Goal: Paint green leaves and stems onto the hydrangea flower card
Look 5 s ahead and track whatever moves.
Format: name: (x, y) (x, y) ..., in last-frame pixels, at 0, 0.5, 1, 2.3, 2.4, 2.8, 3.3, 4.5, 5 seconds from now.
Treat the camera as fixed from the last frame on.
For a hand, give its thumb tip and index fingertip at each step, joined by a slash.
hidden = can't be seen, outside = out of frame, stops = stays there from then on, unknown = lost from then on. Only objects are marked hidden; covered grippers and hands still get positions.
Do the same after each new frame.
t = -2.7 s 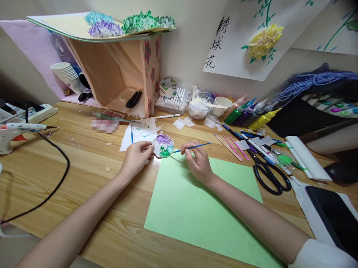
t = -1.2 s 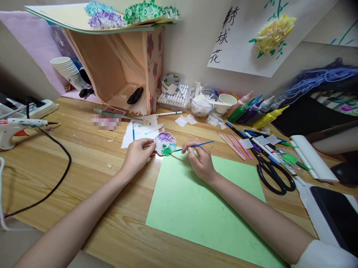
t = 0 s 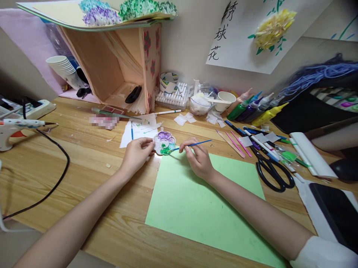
thin blue paintbrush: (191, 145) (194, 136) (199, 136) (152, 158) (146, 155) (140, 146) (139, 142) stops
left hand: (158, 142)/(156, 143) (159, 141)/(156, 142) (159, 142)/(156, 142) (121, 127)/(125, 140) (129, 132)/(130, 146) (135, 146)/(132, 156) (122, 129)/(119, 143) (264, 130)/(242, 149) (260, 128)/(234, 147)
right hand: (187, 146)/(182, 153) (190, 136)/(186, 139) (194, 136)/(190, 139) (156, 157)/(144, 155) (148, 155)/(141, 154) (140, 150)/(139, 150) (171, 150)/(159, 147) (266, 90)/(265, 87) unknown

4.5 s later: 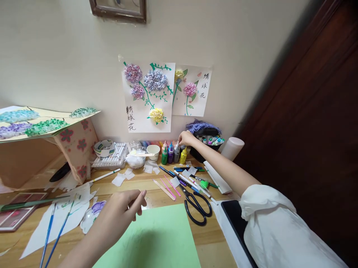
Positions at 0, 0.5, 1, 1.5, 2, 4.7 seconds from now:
small white paint bottle: hidden hidden (177, 138) (108, 203) (84, 206) (90, 212)
left hand: (147, 194)/(144, 212) (145, 193)/(142, 211) (157, 188)/(158, 192) (116, 187)/(121, 191) (84, 215)/(86, 204) (92, 215)/(97, 206)

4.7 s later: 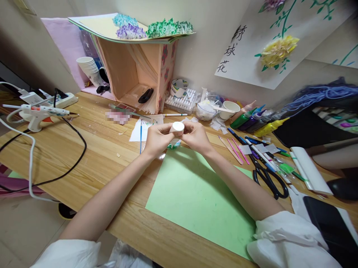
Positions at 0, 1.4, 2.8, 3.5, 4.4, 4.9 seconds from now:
small white paint bottle: (177, 130) (202, 118) (283, 96) hidden hidden hidden
left hand: (183, 132)/(183, 129) (186, 133)/(187, 122) (289, 102)/(275, 103) (282, 100)/(282, 98) (143, 147)/(142, 150) (142, 147)/(141, 152)
right hand: (172, 134)/(177, 134) (205, 112)/(203, 115) (357, 146)/(326, 147) (335, 137)/(309, 140) (169, 133)/(167, 135) (169, 128)/(166, 128)

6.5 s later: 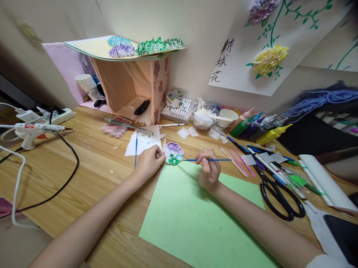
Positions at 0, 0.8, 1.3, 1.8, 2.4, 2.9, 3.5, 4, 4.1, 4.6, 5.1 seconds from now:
thin blue paintbrush: (206, 160) (197, 161) (195, 161) (196, 159) stops
right hand: (204, 158)/(198, 165) (195, 159)/(190, 166) (193, 159)/(189, 165) (194, 157)/(191, 164) stops

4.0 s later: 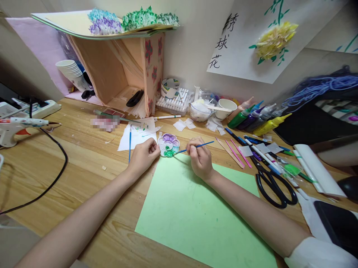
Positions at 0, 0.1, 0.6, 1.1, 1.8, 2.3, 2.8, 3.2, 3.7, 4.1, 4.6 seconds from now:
thin blue paintbrush: (194, 148) (192, 148) (196, 148) (194, 149) (194, 142) (199, 143) (198, 139) (200, 146) (198, 155) (205, 152) (197, 150)
right hand: (191, 147)/(187, 154) (190, 147)/(186, 154) (192, 147)/(188, 154) (191, 149)/(187, 156) (193, 138)/(189, 146) (196, 140)/(191, 148) (195, 135)/(192, 142) (198, 146)/(191, 151) (194, 156)/(192, 159) (202, 151)/(198, 155) (195, 150)/(190, 154)

